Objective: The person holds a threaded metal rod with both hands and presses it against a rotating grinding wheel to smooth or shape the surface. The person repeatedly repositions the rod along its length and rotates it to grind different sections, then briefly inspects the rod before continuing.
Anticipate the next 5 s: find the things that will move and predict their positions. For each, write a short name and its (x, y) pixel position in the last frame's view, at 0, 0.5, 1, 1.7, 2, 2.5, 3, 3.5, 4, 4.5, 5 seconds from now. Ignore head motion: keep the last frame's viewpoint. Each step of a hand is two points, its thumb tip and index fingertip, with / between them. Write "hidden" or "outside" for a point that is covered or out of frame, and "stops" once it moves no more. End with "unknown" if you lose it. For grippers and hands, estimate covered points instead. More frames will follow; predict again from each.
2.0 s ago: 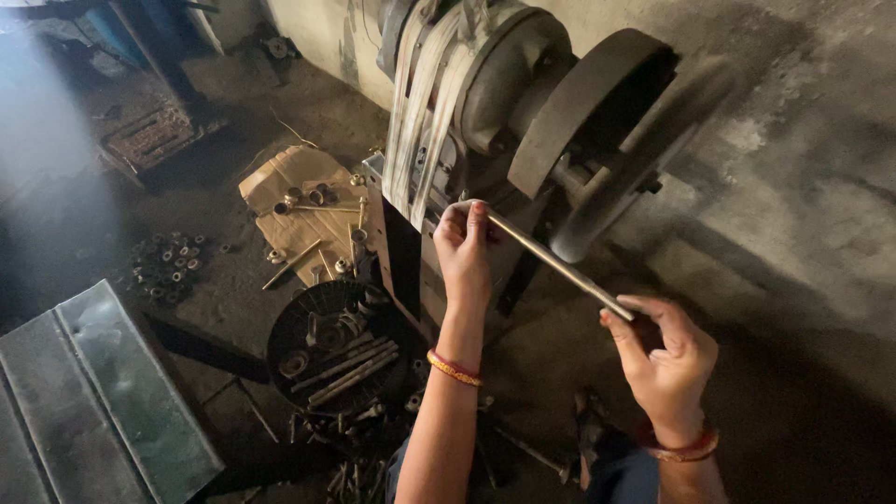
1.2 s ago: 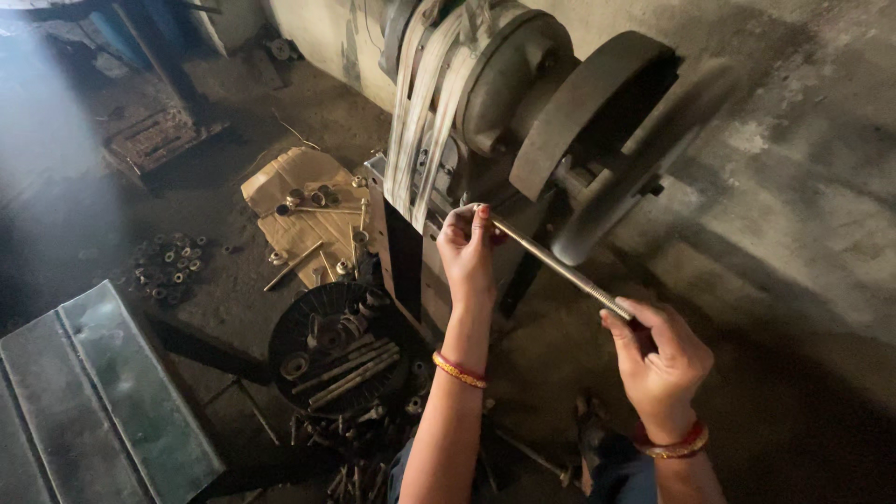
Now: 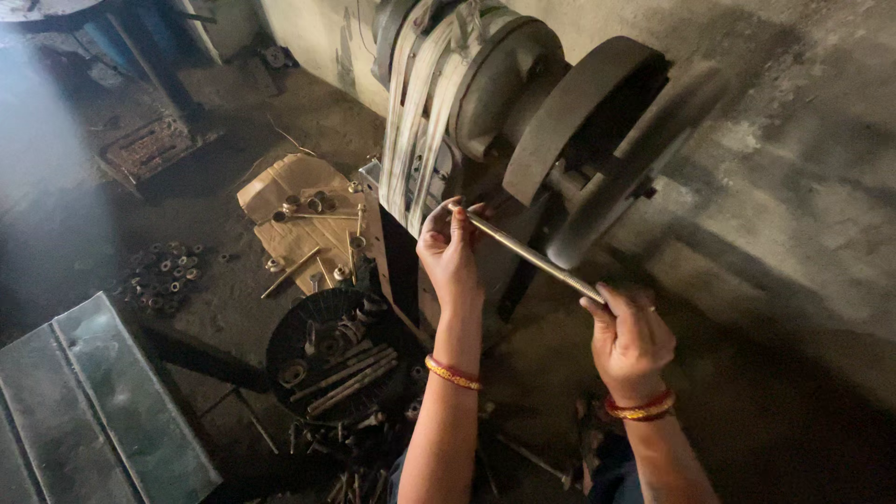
shiny brass rod: (533, 258) (537, 256) (548, 263) (536, 258) (530, 254) (538, 257) (563, 276) (539, 259) (545, 263) (560, 277) (522, 255)
left hand: (460, 208)/(461, 201) (474, 210)/(467, 191) (493, 218)/(482, 201) (478, 213)/(462, 206) (471, 210)/(457, 202) (478, 212)/(470, 202) (507, 223)/(497, 211) (484, 214)/(473, 202) (490, 218)/(481, 208) (507, 233)/(493, 219) (465, 214)/(457, 200)
right hand: (584, 296)/(601, 282) (587, 298)/(608, 296) (610, 310)/(618, 315) (589, 307)/(601, 290) (592, 297)/(600, 281) (595, 304)/(600, 299) (620, 331)/(624, 340) (608, 303)/(600, 337) (614, 306)/(601, 339) (638, 326)/(623, 355) (584, 300)/(580, 309)

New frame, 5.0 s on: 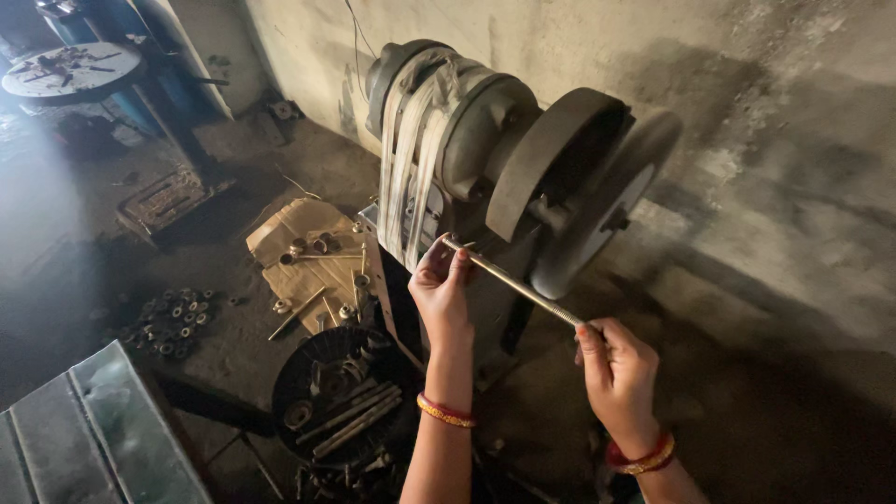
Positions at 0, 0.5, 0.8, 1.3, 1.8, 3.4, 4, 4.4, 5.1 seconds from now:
shiny brass rod: (518, 286) (559, 312) (546, 304) (518, 290) (575, 406) (301, 305) (295, 311) stops
left hand: (461, 249)/(453, 236) (494, 263)/(490, 246) (478, 258)/(482, 242) (450, 249)/(456, 234) (554, 379)/(574, 384) (288, 286)/(286, 297) (357, 410)/(342, 388) (372, 404)/(356, 387) (347, 393)/(345, 394)
right hand: (580, 327)/(577, 337) (618, 362)/(630, 360) (608, 352)/(623, 346) (575, 326)/(590, 316) (581, 434)/(607, 424) unknown

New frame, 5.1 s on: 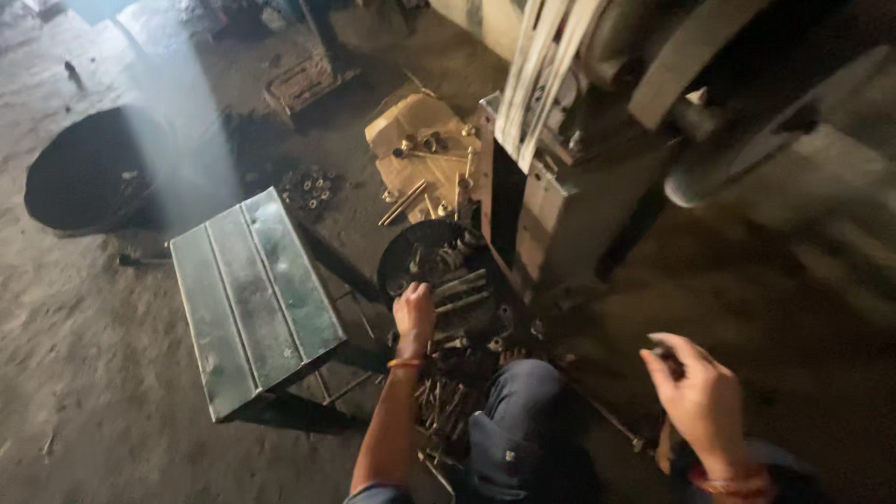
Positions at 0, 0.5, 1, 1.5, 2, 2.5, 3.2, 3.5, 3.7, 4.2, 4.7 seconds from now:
tarnished threaded metal rod: (437, 291) (600, 289) (664, 233) (700, 248) (664, 218) (662, 217) (653, 213) (645, 206) (670, 224) (683, 238) (640, 204)
left hand: (439, 280)/(437, 280) (524, 269)/(528, 250) (573, 207)/(578, 195) (591, 181)/(592, 174) (566, 163)/(570, 159) (572, 168)/(575, 165) (566, 167)/(570, 159) (559, 162)/(562, 154) (585, 173)/(589, 162) (600, 183)/(603, 179) (556, 158)/(559, 148)
right hand: (643, 352)/(654, 334) (644, 300)/(635, 295) (730, 280)/(738, 266) (738, 298)/(758, 283) (697, 265)/(713, 257) (705, 265)/(724, 258) (692, 259)/(717, 254) (690, 250)/(717, 243) (723, 275)/(744, 273) (730, 289)/(748, 293) (676, 247)/(700, 244)

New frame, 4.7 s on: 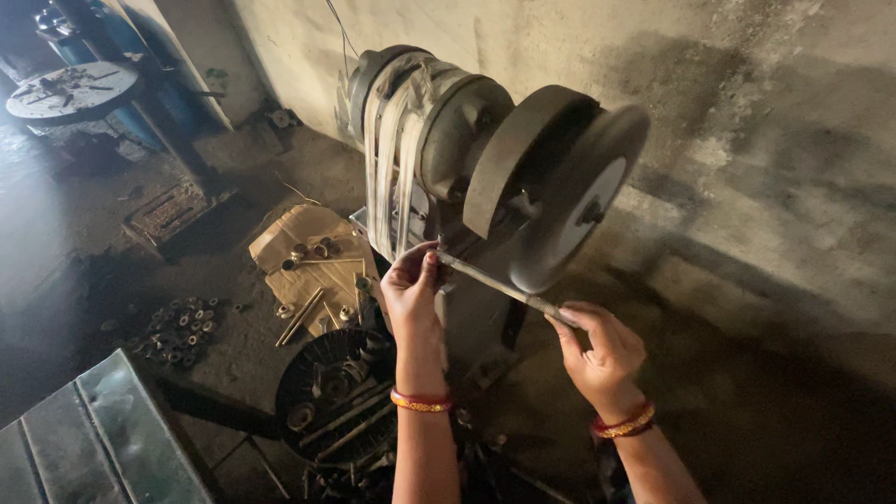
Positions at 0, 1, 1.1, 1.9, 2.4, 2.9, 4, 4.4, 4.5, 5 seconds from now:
tarnished threaded metal rod: (507, 288) (530, 301) (521, 297) (561, 315) (515, 291) (546, 302) (548, 305) (506, 286) (517, 289) (542, 304)
left hand: (433, 252)/(435, 242) (457, 262)/(458, 253) (449, 260)/(450, 249) (486, 274)/(487, 267) (446, 263)/(446, 253) (474, 267)/(475, 261) (473, 264)/(474, 258) (438, 254)/(440, 244) (447, 256)/(449, 246) (468, 260)/(472, 253)
right hand: (551, 315)/(567, 309) (587, 337)/(600, 325) (575, 329)/(589, 318) (615, 350)/(632, 342) (567, 315)/(587, 312) (599, 332)/(611, 329) (597, 339)/(607, 327) (557, 318)/(571, 306) (565, 321)/(578, 310) (587, 332)/(600, 321)

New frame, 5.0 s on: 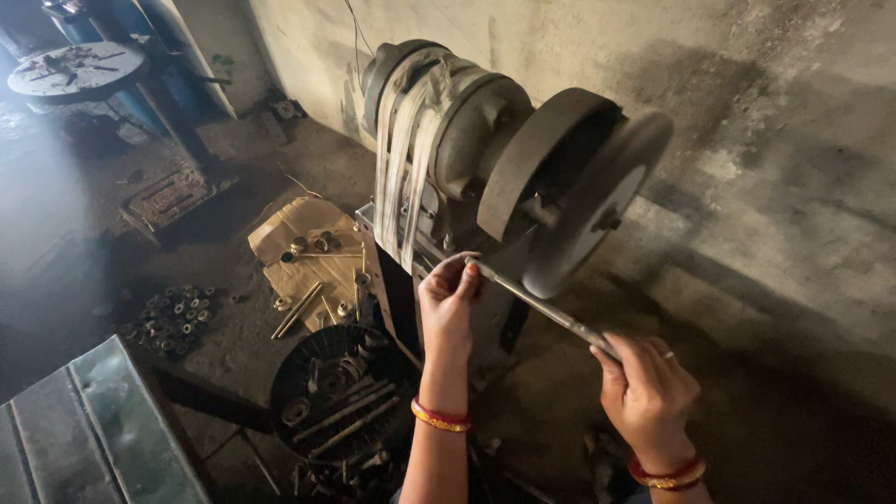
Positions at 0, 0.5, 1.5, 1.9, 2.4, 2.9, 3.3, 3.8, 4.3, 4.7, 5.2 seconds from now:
tarnished threaded metal rod: (546, 309) (565, 322) (522, 295) (521, 295) (544, 311) (553, 318) (543, 311) (525, 299) (531, 301) (567, 325) (579, 332)
left hand: (473, 262)/(477, 254) (494, 272)/(497, 261) (455, 256)/(457, 245) (455, 253)/(459, 244) (474, 262)/(478, 257) (483, 270)/(485, 265) (473, 266)/(477, 263) (456, 260)/(460, 253) (464, 260)/(467, 252) (495, 272)/(497, 261) (511, 280)/(512, 265)
right hand: (591, 340)/(605, 330) (616, 360)/(628, 346) (574, 326)/(585, 314) (572, 328)/(583, 317) (598, 349)/(609, 336) (607, 349)/(619, 339) (597, 349)/(612, 337) (578, 329)/(592, 320) (585, 331)/(598, 320) (615, 358)/(628, 346) (630, 365)/(642, 355)

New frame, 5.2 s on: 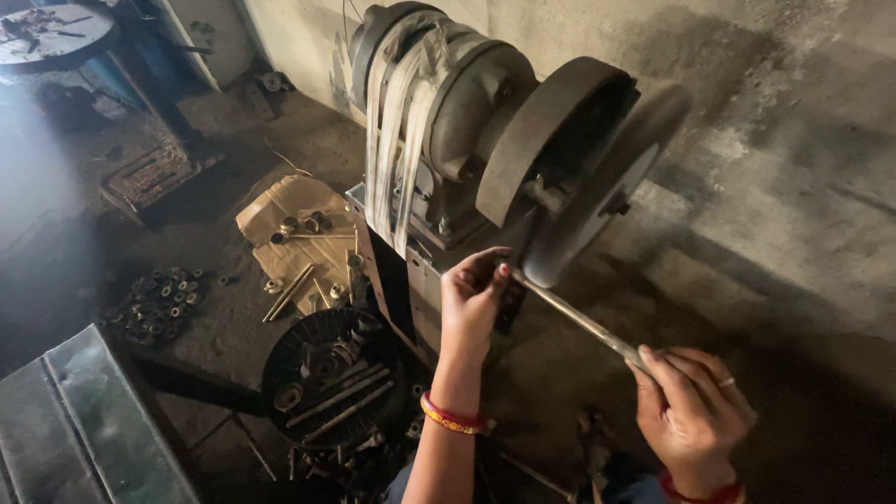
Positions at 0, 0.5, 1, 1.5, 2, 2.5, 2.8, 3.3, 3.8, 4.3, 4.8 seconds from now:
tarnished threaded metal rod: (578, 318) (577, 315) (545, 296) (523, 284) (522, 283) (557, 301) (576, 314) (570, 310) (547, 295) (541, 293) (529, 285)
left hand: (509, 264)/(510, 249) (503, 266)/(505, 249) (471, 258)/(472, 237) (454, 246)/(454, 229) (456, 251)/(457, 230) (490, 260)/(490, 245) (506, 267)/(507, 255) (504, 266)/(505, 255) (480, 256)/(481, 248) (474, 254)/(472, 242) (465, 248)/(464, 238)
right hand: (631, 352)/(643, 342) (632, 344)/(641, 338) (605, 319)/(611, 315) (585, 308)/(592, 308) (596, 308)/(602, 322) (628, 332)/(633, 340) (643, 350)/(651, 353) (639, 346)/(649, 347) (616, 325)/(623, 323) (608, 317)/(614, 319) (594, 312)/(603, 310)

